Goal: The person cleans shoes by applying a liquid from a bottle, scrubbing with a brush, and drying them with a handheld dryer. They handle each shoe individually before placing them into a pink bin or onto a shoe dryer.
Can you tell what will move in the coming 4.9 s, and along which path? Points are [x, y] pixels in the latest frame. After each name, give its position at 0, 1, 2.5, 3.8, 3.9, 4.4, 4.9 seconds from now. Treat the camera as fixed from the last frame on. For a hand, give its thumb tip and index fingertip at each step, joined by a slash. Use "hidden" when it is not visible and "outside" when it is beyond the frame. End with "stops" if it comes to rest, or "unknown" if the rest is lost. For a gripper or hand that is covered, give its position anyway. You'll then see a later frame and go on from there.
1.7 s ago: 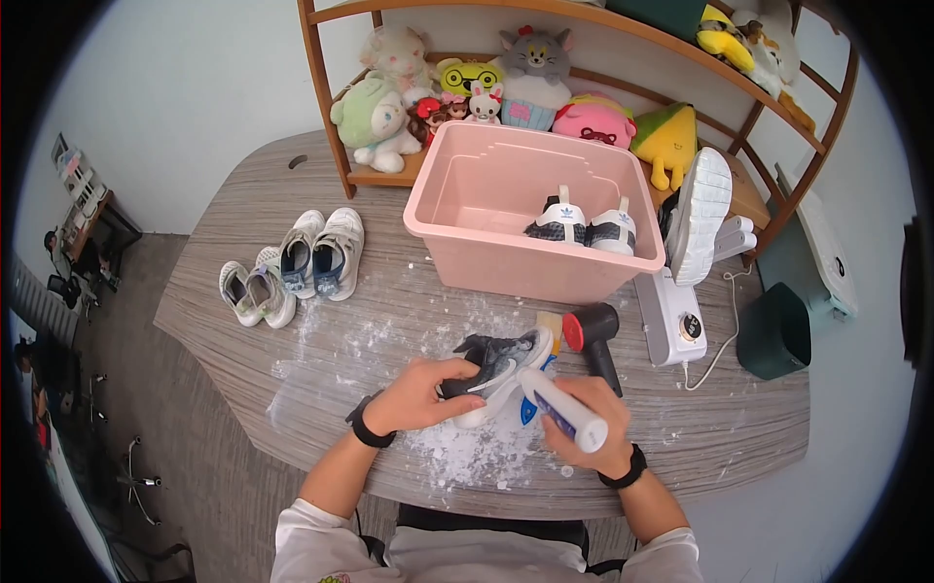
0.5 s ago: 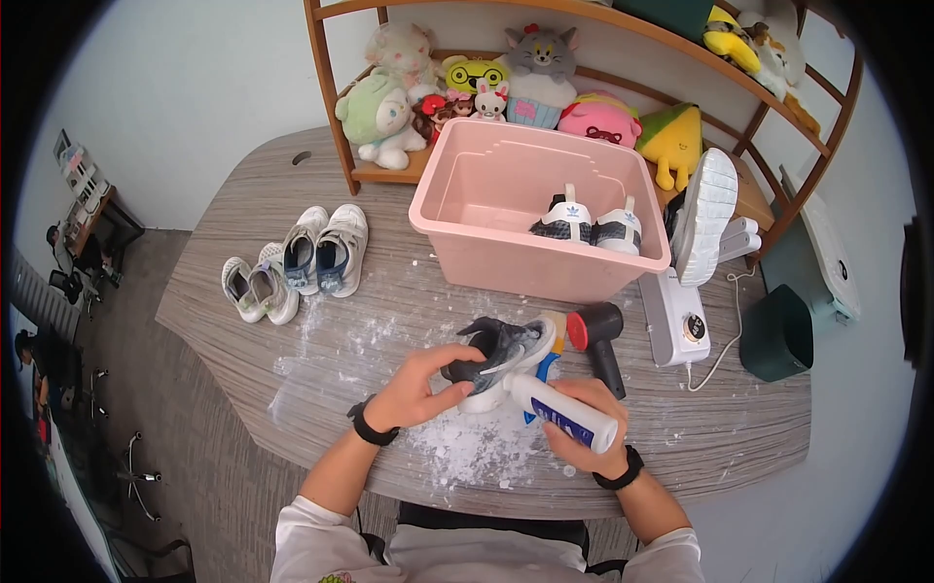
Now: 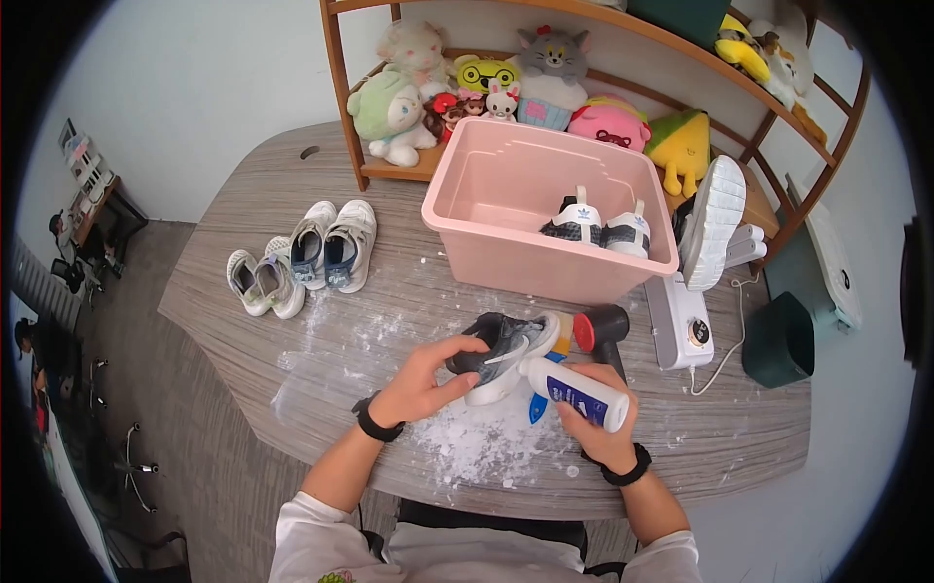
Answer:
dark gray sneaker with white sole: [504, 351] [507, 355] [501, 348] [481, 339] stops
white shoe cleaner bottle with blue label: [576, 394] [587, 390] [579, 391] [574, 411] [578, 401] [565, 424] [570, 424]
left hand: [472, 380]/[484, 351] [486, 392]/[493, 358] [487, 391]/[490, 354] [491, 396]/[503, 355] [492, 396]/[504, 356] [493, 394]/[502, 353] [490, 392]/[495, 355]
right hand: [557, 407]/[572, 370] [566, 411]/[577, 370] [560, 407]/[572, 369] [553, 423]/[564, 388] [556, 418]/[568, 382] [546, 435]/[558, 398] [551, 435]/[567, 398]

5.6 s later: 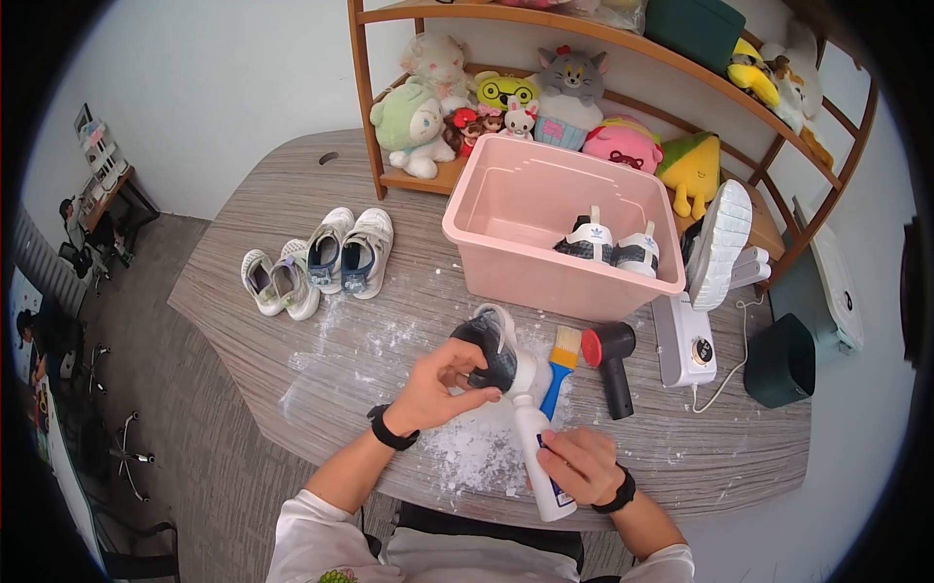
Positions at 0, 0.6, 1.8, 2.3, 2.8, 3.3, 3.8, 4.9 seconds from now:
dark gray sneaker with white sole: [492, 351] [497, 359] [480, 370] [486, 367] [482, 365] [481, 364] [488, 379] [499, 390]
white shoe cleaner bottle with blue label: [543, 461] [544, 454] [555, 438] [559, 422] [566, 441] [550, 461] [567, 440] [578, 426]
left hand: [491, 396]/[483, 365] [489, 400]/[496, 354] [471, 345]/[455, 320] [491, 364]/[455, 301] [479, 350]/[451, 313] [477, 347]/[448, 314] [491, 372]/[473, 322] [501, 401]/[498, 333]
right hand: [541, 459]/[537, 449] [542, 459]/[534, 454] [538, 445]/[552, 414] [543, 433]/[554, 399] [546, 450]/[551, 417] [534, 469]/[536, 440] [546, 448]/[554, 417] [558, 441]/[572, 403]

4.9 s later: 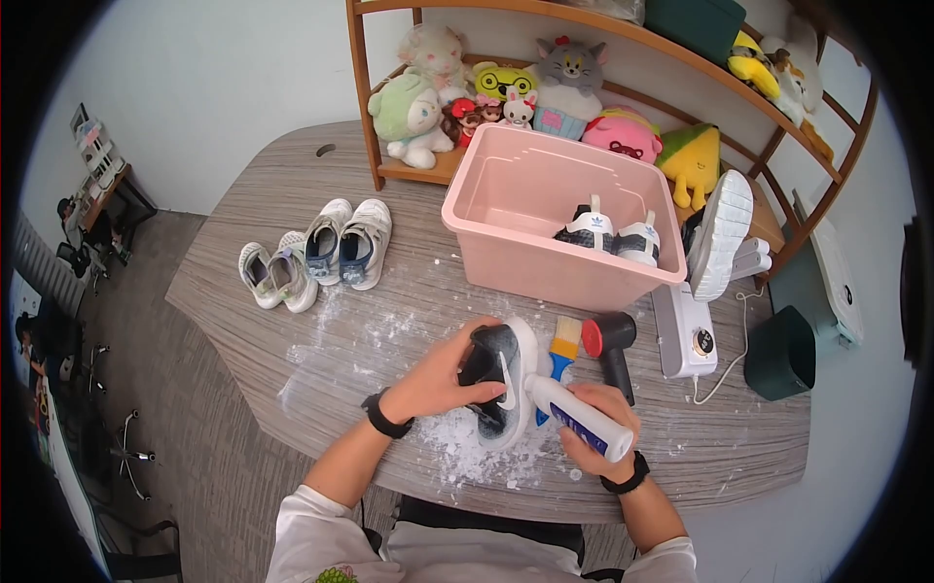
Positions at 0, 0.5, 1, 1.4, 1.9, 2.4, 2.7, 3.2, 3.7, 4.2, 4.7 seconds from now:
dark gray sneaker with white sole: [499, 380] [503, 382] [505, 384] [505, 384] [521, 401] [517, 401] [511, 391] [503, 382] [498, 377] [489, 369] [488, 372]
white shoe cleaner bottle with blue label: [579, 417] [583, 416] [590, 420] [585, 419] [606, 406] [606, 412] [594, 415] [578, 422] [581, 411] [643, 358] [648, 356]
left hand: [502, 392]/[498, 323] [505, 397]/[502, 324] [505, 402]/[505, 327] [507, 400]/[504, 329] [516, 432]/[529, 354] [516, 427]/[527, 351] [510, 417]/[517, 341] [506, 399]/[507, 332] [505, 377]/[491, 323] [491, 360]/[464, 310] [482, 349]/[472, 309]
right hand: [559, 432]/[574, 394] [558, 429]/[575, 390] [566, 431]/[581, 395] [564, 429]/[582, 394] [580, 419]/[609, 385] [581, 429]/[609, 393] [573, 427]/[595, 399] [558, 433]/[573, 402] [567, 422]/[578, 391] [644, 366]/[648, 334] [657, 374]/[646, 342]

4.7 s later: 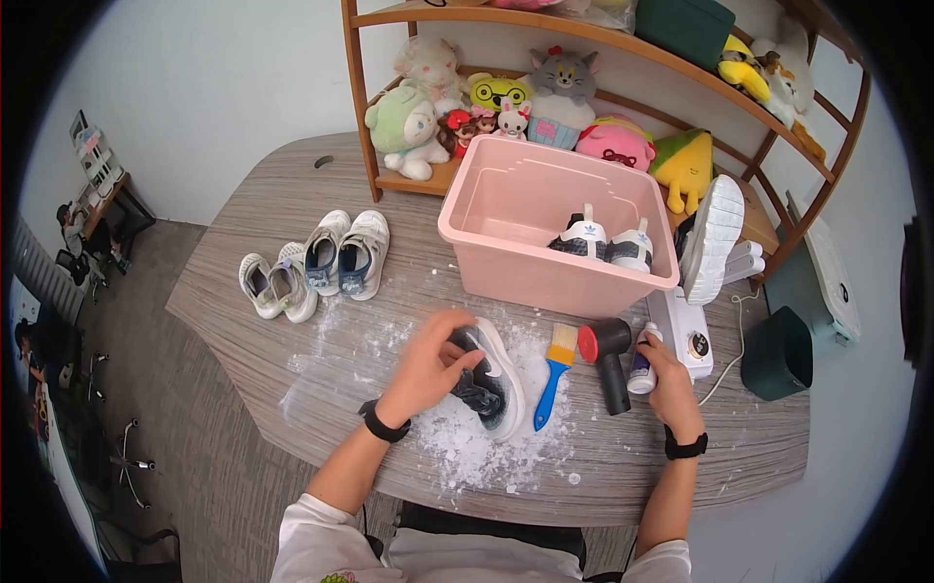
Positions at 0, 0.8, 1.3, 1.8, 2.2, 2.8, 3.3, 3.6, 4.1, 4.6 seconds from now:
dark gray sneaker with white sole: [486, 379] [487, 372] [483, 369] [479, 357] [479, 357] [471, 354] [472, 356] [474, 356] [488, 379] [488, 379]
black and red handheld dryer: [606, 350] [606, 350] [606, 350] [606, 350] [602, 345] [552, 378] [552, 392] [553, 393] [556, 384] [552, 365]
left hand: [479, 356]/[469, 318] [492, 380]/[461, 364] [487, 381]/[457, 378] [484, 361]/[450, 367] [485, 361]/[451, 367] [485, 361]/[456, 366] [484, 363]/[456, 367] [483, 366]/[458, 367] [495, 383]/[480, 382] [492, 375]/[476, 380]
right hand: [653, 378]/[642, 347] [652, 379]/[645, 358] [645, 383]/[647, 356] [632, 376]/[639, 354] [596, 382]/[614, 350] [558, 415]/[568, 387] [552, 419]/[573, 396] [549, 421]/[564, 387] [559, 417]/[574, 385] [567, 397]/[571, 370]

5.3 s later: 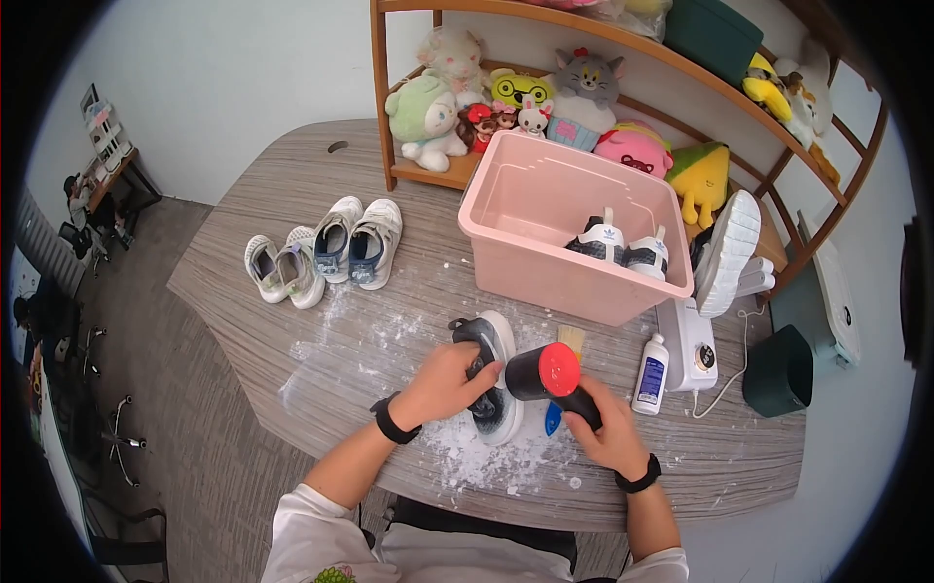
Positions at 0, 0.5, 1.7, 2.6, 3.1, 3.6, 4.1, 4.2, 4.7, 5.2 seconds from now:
dark gray sneaker with white sole: [489, 376] [489, 376] [494, 359] [492, 353] [493, 348] [490, 341] [507, 347] [519, 359] stops
black and red handheld dryer: [549, 377] [551, 382] [566, 387] [570, 390] [568, 393] [568, 378] [560, 386] [567, 387] [567, 375] [537, 416]
left hand: [498, 365]/[468, 375] [500, 371]/[476, 377] [507, 404]/[487, 395] [498, 392]/[490, 385] [502, 387]/[497, 373] [501, 407]/[498, 391] [510, 418]/[478, 407] [508, 421]/[480, 409] [506, 393]/[476, 385] [499, 393]/[476, 383]
right hand: [566, 417]/[575, 377] [565, 419]/[575, 382] [573, 421]/[589, 389] [578, 422]/[598, 391] [580, 422]/[594, 395] [585, 412]/[595, 379] [582, 417]/[588, 381] [590, 417]/[593, 382] [585, 405]/[592, 374] [565, 442]/[563, 406]

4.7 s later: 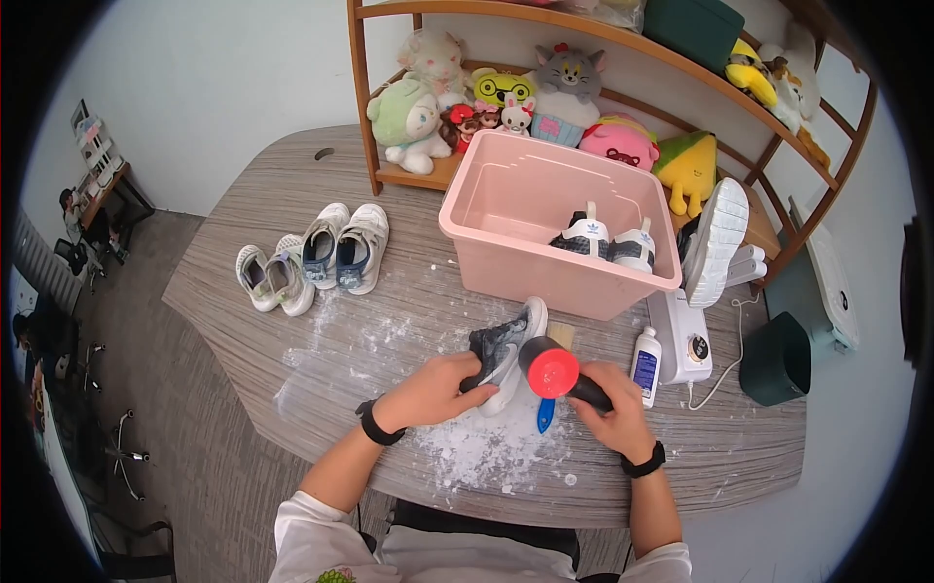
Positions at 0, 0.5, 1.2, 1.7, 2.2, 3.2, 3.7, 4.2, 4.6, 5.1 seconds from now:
black and red handheld dryer: [556, 372] [526, 415] [578, 355] [605, 328] [603, 329] [590, 342] [577, 354] [559, 372] [524, 407] [528, 403]
right hand: [575, 401]/[581, 370] [555, 439]/[551, 404] [590, 389]/[603, 356] [605, 368]/[622, 339] [608, 366]/[619, 340] [597, 378]/[612, 347] [584, 393]/[598, 358] [573, 404]/[581, 370] [547, 433]/[551, 398] [551, 427]/[557, 393]

